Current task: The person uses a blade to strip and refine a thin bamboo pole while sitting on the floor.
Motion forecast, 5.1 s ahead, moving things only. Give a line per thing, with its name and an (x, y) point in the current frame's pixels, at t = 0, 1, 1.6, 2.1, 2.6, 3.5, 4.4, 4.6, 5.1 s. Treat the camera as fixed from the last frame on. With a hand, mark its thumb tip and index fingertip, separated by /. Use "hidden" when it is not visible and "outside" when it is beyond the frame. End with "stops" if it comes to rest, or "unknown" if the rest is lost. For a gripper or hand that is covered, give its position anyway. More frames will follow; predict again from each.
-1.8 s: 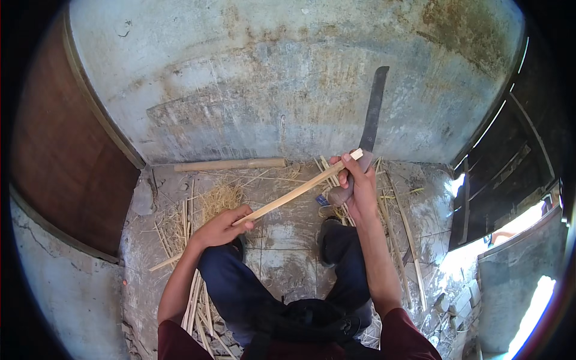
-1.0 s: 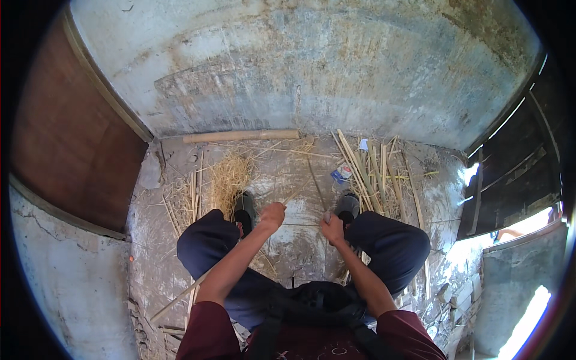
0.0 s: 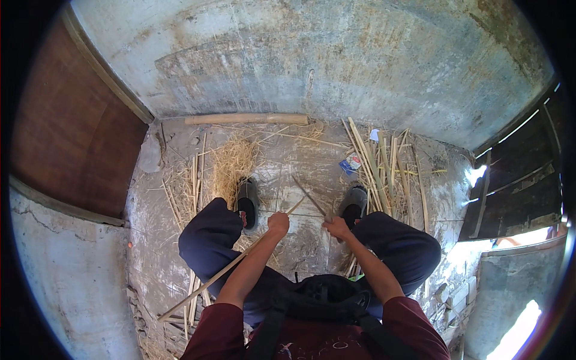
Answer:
long machete: (314, 202) (312, 154) (312, 208) (312, 204) (323, 163) (324, 183) (320, 171) (313, 194) (311, 210)
thin bamboo strip: (243, 255) (244, 256) (244, 256) (243, 253) (246, 253) (247, 227) (243, 248) (240, 255) (244, 260)
left hand: (288, 219)/(282, 221) (289, 219)/(283, 221) (290, 220)/(285, 222) (290, 218)/(285, 220) (294, 217)/(289, 219) (289, 189)/(281, 196) (286, 205)/(279, 208) (287, 218)/(280, 220) (287, 221)/(283, 224)
right hand: (324, 223)/(330, 228) (318, 189)/(323, 197) (323, 230)/(326, 233) (320, 227)/(324, 231) (323, 199)/(326, 203) (328, 205)/(330, 204) (327, 206)/(330, 211) (324, 222)/(327, 226) (321, 233)/(325, 238)

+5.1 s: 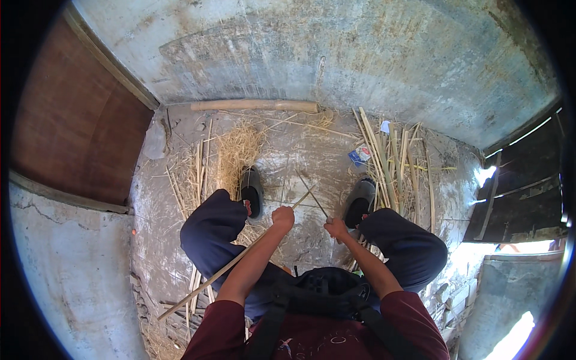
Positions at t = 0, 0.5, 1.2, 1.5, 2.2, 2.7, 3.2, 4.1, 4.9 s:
long machete: (317, 202) (316, 141) (320, 201) (320, 192) (313, 201) (320, 185) (330, 156) (314, 147) (293, 160)
thin bamboo strip: (247, 250) (244, 252) (245, 249) (246, 248) (240, 252) (246, 243) (260, 228) (256, 232) (264, 232)
right hand: (325, 225)/(329, 231) (316, 187)/(317, 188) (341, 220)/(345, 219) (330, 218)/(333, 219) (330, 227)/(331, 224) (342, 213)/(345, 209) (369, 180)/(369, 173) (355, 181)/(357, 171) (344, 186)/(344, 176)

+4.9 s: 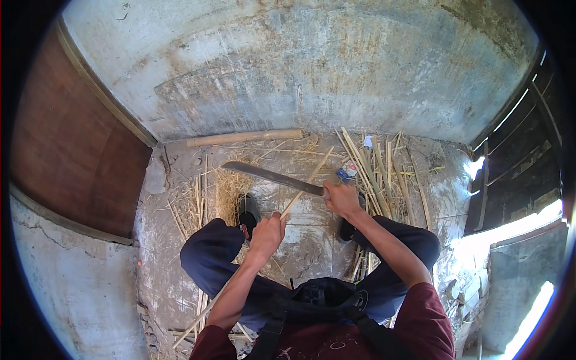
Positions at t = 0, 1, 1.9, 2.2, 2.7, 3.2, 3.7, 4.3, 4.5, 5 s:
long machete: (281, 179) (304, 174) (293, 173) (302, 170) (318, 218) (313, 219) (305, 165) (310, 220) (314, 216) (321, 213)
thin bamboo strip: (260, 243) (253, 247) (250, 245) (251, 245) (246, 268) (249, 269) stops
left hand: (284, 219)/(279, 220) (276, 231)/(270, 232) (266, 230)/(266, 235) (271, 228)/(270, 232) (282, 232)/(282, 233) (285, 236)/(285, 236) (283, 237)/(283, 238) (285, 238)/(283, 239) (287, 237)/(284, 239) (291, 237)/(287, 240)
right hand: (330, 197)/(328, 188) (344, 194)/(345, 191) (337, 186)/(337, 179) (325, 207)/(331, 209) (324, 232)/(327, 230) (326, 241)/(330, 239) (311, 206)/(318, 209) (330, 242)/(331, 239) (327, 233)/(329, 231) (321, 231)/(324, 228)

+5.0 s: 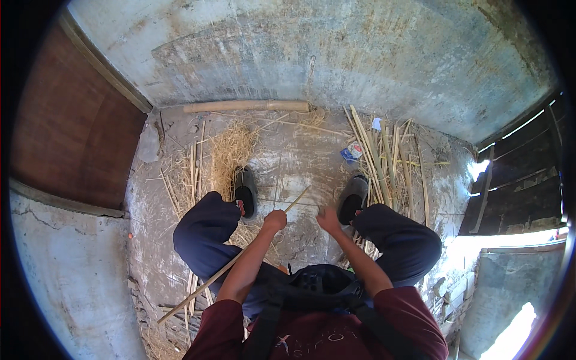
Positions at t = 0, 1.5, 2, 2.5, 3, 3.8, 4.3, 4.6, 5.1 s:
long machete: (317, 196) (310, 201) (313, 206) (310, 187) (323, 138) (282, 169) (316, 126) (303, 138) (306, 136)
thin bamboo strip: (242, 252) (240, 253) (240, 253) (236, 250) (251, 229) (267, 229) (266, 225) (267, 223) (268, 228)
left hand: (285, 219)/(279, 221) (283, 220)/(281, 219) (289, 220)/(280, 223) (284, 209)/(275, 213) (279, 198)/(267, 203) (281, 213)/(273, 215) (277, 216)/(271, 217) (277, 218)/(270, 219) (277, 221)/(273, 220)
right hand: (316, 214)/(320, 212) (327, 228)/(328, 224) (327, 231)/(325, 229) (329, 216)/(332, 212) (334, 184)/(335, 180) (343, 179)/(344, 172) (337, 179)/(339, 177) (341, 178)/(345, 173) (351, 166)/(353, 158)

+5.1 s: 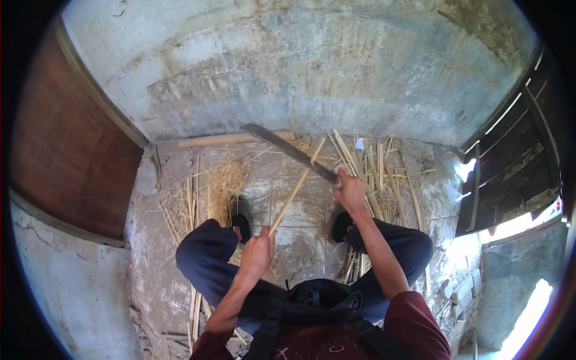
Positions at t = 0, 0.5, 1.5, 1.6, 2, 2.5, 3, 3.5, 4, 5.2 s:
long machete: (297, 154) (291, 154) (272, 190) (270, 197) (399, 147) (375, 132) (324, 158) (303, 214) (295, 177) (306, 182)
thin bamboo strip: (266, 238) (263, 235) (266, 235) (266, 237) (255, 258) (269, 232) (258, 244) (249, 269) stops
left hand: (274, 231)/(270, 231) (270, 231)/(266, 231) (271, 235)/(270, 233) (271, 237)/(270, 235) (265, 257)/(264, 256) (273, 236)/(275, 242) (277, 222)/(273, 221) (277, 236)/(275, 236) (278, 238)/(277, 239) (279, 235)/(274, 245)
right hand: (341, 178)/(342, 170) (327, 191)/(329, 183) (327, 200)/(326, 192) (326, 201)/(324, 194) (380, 170)/(379, 173) (367, 167)/(369, 174) (331, 191)/(334, 200) (317, 235)/(322, 236) (311, 211)/(317, 212) (306, 210)/(310, 209)

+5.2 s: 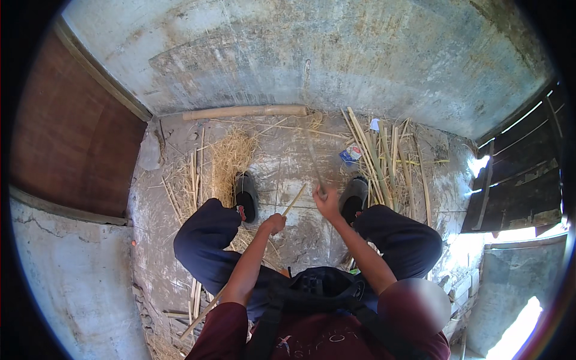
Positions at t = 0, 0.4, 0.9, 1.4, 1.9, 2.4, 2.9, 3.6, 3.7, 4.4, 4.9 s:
long machete: (315, 166) (311, 199) (305, 182) (310, 185) (324, 206) (305, 203) (291, 176) (304, 197) (296, 179) (307, 205) (307, 203)
thin bamboo strip: (251, 249) (253, 248) (255, 246) (254, 250) (260, 257) (242, 256) (245, 253) (247, 256) stops
left hand: (284, 219)/(278, 229) (289, 217)/(282, 227) (289, 217)/(283, 227) (290, 219)/(284, 228) (290, 229)/(284, 228) (284, 219)/(278, 230) (277, 221)/(271, 228) (281, 222)/(275, 232) stops
right hand: (313, 196)/(318, 195) (324, 221)/(327, 218) (320, 213)/(323, 208) (320, 214)/(322, 210) (330, 228)/(331, 225) (320, 228)/(323, 227) (309, 209)/(312, 206) (324, 221)/(326, 219) (316, 211)/(319, 207) (329, 228)/(329, 226) (331, 222)/(333, 221)

